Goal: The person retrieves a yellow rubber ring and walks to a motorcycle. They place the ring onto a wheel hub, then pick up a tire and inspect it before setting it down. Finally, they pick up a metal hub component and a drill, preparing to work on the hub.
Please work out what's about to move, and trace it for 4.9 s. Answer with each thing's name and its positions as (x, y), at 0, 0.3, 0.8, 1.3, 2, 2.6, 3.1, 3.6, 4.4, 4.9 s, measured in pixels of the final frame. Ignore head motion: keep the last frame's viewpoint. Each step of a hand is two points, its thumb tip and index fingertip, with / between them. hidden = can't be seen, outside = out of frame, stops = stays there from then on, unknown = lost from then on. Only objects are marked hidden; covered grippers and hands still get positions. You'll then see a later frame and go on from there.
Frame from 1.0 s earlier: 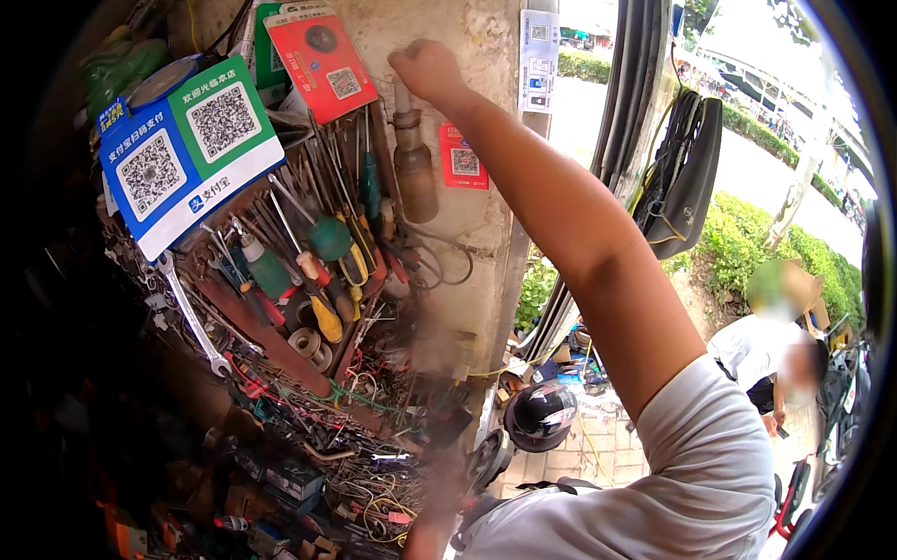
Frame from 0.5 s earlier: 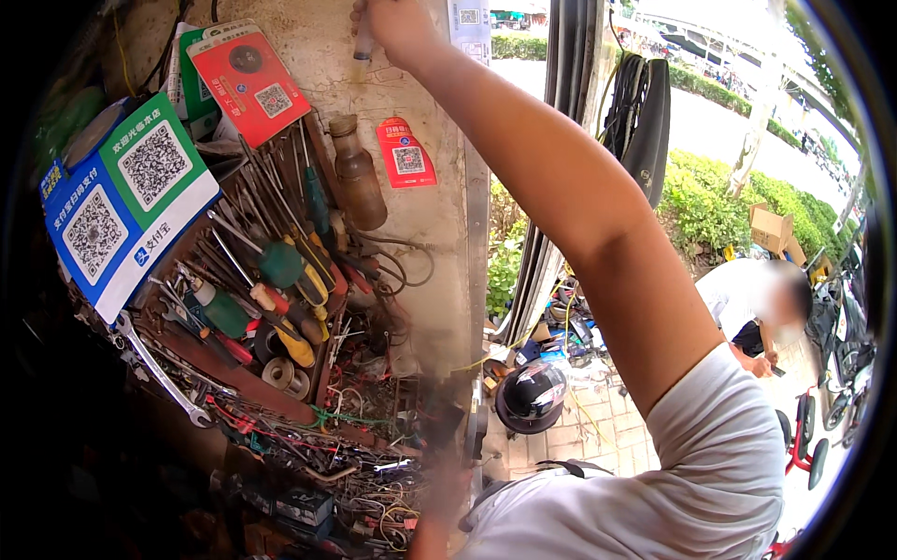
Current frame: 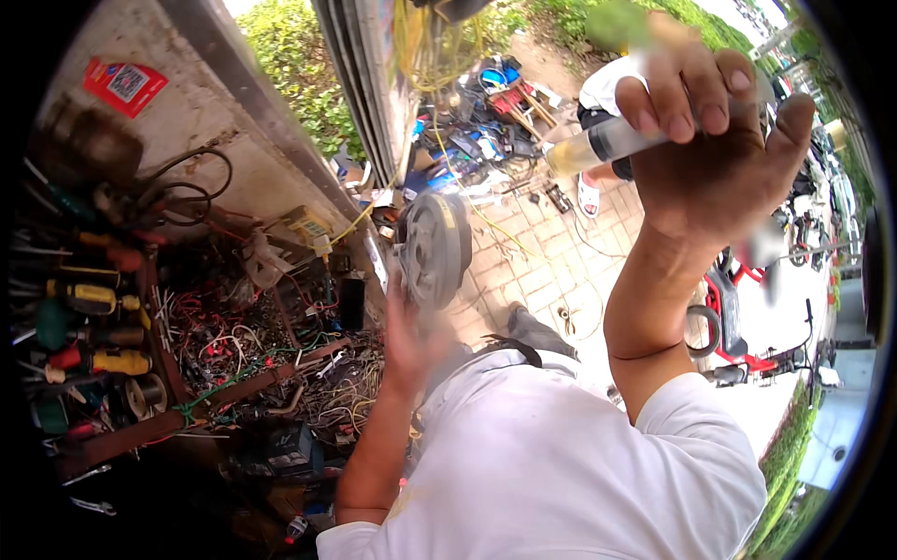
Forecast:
clear plastic syringe: (624, 136) (742, 245) (776, 240) (777, 243) (784, 279) (786, 287) stops
round gray metal drum brake plate: (435, 249) (592, 246) (671, 256) (686, 259) (697, 280) stops
left hand: (455, 325)/(400, 268) (588, 313)/(555, 249) (678, 300)/(644, 251) (687, 303)/(663, 254) (689, 329)/(672, 276) stops
right hand: (799, 97)/(746, 92) (820, 222)/(793, 259) (816, 226)/(800, 248) (811, 223)/(793, 243) (823, 259)/(806, 282) (826, 264)/(808, 289) (829, 276)/(810, 297) stops

